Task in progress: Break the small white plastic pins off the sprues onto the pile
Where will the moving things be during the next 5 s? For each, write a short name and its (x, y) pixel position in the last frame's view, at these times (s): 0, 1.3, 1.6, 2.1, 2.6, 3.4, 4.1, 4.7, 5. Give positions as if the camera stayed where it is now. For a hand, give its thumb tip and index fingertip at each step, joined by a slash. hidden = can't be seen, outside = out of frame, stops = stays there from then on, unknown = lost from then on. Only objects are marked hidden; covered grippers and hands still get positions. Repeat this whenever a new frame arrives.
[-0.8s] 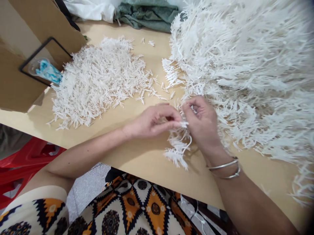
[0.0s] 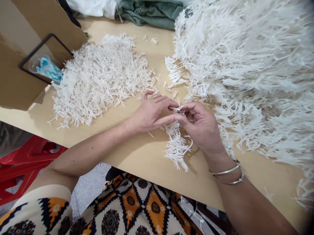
white plastic sprue with pins: (176, 138) (181, 133) (178, 139) (175, 138) (181, 128) (178, 126) (174, 131) (176, 132) (174, 130)
left hand: (184, 117)/(177, 109) (148, 80)/(143, 80) (183, 115)/(168, 110) (178, 113)/(166, 119) (147, 79)/(142, 82) (173, 107)/(166, 109) (182, 115)/(167, 112) (181, 116)/(175, 113) (181, 110)/(172, 112)
right hand: (173, 116)/(179, 112) (184, 109)/(188, 109) (179, 112)/(182, 111) (179, 112)/(182, 113) (190, 105)/(193, 104) (183, 117)/(201, 90) (178, 114)/(180, 110) (183, 114)/(183, 113) (177, 117)/(174, 115)

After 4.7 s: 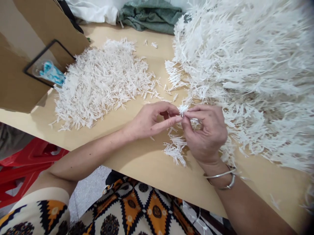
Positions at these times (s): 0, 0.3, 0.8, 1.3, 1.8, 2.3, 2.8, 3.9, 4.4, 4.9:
white plastic sprue with pins: (177, 135) (174, 133) (175, 131) (178, 129) (176, 125) (176, 125) (180, 126) (173, 129) (172, 134) (170, 136)
left hand: (181, 119)/(175, 116) (181, 113)/(172, 115) (177, 106)/(169, 112) (176, 105)/(166, 114) (174, 103)/(164, 114) (170, 101)/(161, 113) (154, 83)/(149, 95) (172, 101)/(172, 102) (176, 110)/(170, 111) (165, 111)/(162, 116)
right hand: (184, 117)/(183, 116) (178, 120)/(175, 118) (181, 118)/(184, 113) (186, 112)/(185, 114) (185, 108)/(184, 112) (183, 107)/(183, 112) (192, 109)/(191, 116) (176, 116)/(176, 121) (174, 119)/(174, 125) (172, 122)/(172, 127)

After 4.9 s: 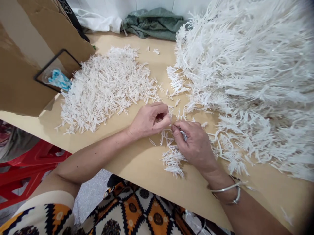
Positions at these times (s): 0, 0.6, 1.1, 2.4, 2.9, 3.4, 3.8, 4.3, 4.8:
white plastic sprue with pins: (172, 142) (170, 140) (170, 138) (173, 139) (173, 139) (170, 139) (164, 141) (174, 133) (175, 134)
left hand: (166, 117)/(163, 121) (159, 101)/(155, 107) (145, 89)/(137, 82) (164, 103)/(158, 98) (176, 118)/(168, 116) (163, 108)/(162, 111) (153, 94)/(151, 99) (158, 96)/(157, 92) (175, 115)/(168, 119)
right hand: (174, 128)/(173, 132) (171, 128)/(170, 132) (177, 124)/(177, 129) (183, 122)/(181, 125) (180, 123)/(178, 125) (175, 124)/(173, 128) (171, 131)/(169, 134) (187, 120)/(184, 124) (186, 120)/(189, 116)

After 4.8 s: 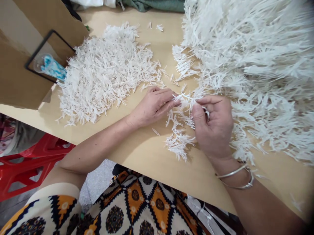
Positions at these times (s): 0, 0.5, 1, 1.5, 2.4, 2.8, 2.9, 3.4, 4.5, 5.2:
white plastic sprue with pins: (181, 122) (182, 123) (183, 124) (186, 131) (186, 124) (183, 127) (182, 128) (184, 132) (186, 123) (194, 128)
left hand: (181, 102)/(173, 107) (185, 107)/(181, 107) (186, 107)/(177, 110) (195, 128)/(183, 128) (190, 108)/(181, 110) (189, 111)/(174, 118) (188, 111)/(174, 118) (189, 110)/(173, 119) (185, 103)/(180, 105) (196, 128)/(185, 128)
right hand: (194, 106)/(198, 102) (190, 108)/(193, 109) (192, 107)/(194, 104) (198, 101)/(205, 105) (193, 106)/(195, 105) (190, 105)/(197, 114) (189, 106)/(198, 115) (192, 105)/(199, 113) (191, 108)/(193, 106) (203, 99)/(209, 105)

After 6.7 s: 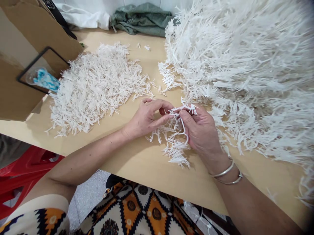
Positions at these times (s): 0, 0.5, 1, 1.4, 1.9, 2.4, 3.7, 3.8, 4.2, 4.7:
left hand: (176, 117)/(172, 112) (166, 110)/(160, 111) (164, 110)/(162, 104) (164, 109)/(165, 103) (175, 118)/(176, 110) (173, 117)/(167, 114) (155, 97)/(157, 89) (167, 110)/(174, 103) (172, 117)/(167, 115) (168, 114)/(165, 113)
right hand: (178, 111)/(179, 109) (181, 110)/(184, 108) (175, 115)/(181, 104) (169, 118)/(177, 108) (173, 119)/(176, 113) (174, 119)/(174, 115) (176, 114)/(181, 112) (175, 115)/(180, 112) (172, 117)/(177, 113) (173, 119)/(178, 109)

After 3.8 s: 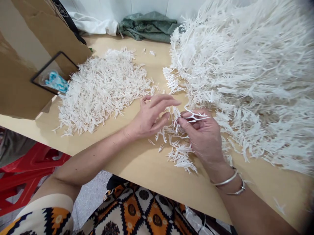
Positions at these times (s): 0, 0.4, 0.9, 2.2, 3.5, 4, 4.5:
white plastic sprue with pins: (178, 134) (176, 137) (178, 137) (185, 137) (187, 134) (181, 136) (184, 132)
left hand: (171, 113)/(178, 107) (176, 120)/(170, 118) (172, 117)/(168, 116) (174, 130)/(170, 123) (170, 131)/(171, 127) (166, 105)/(163, 106) (164, 105)/(165, 102)
right hand: (178, 119)/(184, 116) (176, 121)/(181, 117) (176, 122)/(181, 112) (220, 102)/(210, 103) (193, 113)/(195, 109) (179, 134)/(171, 128) (190, 116)/(191, 116)

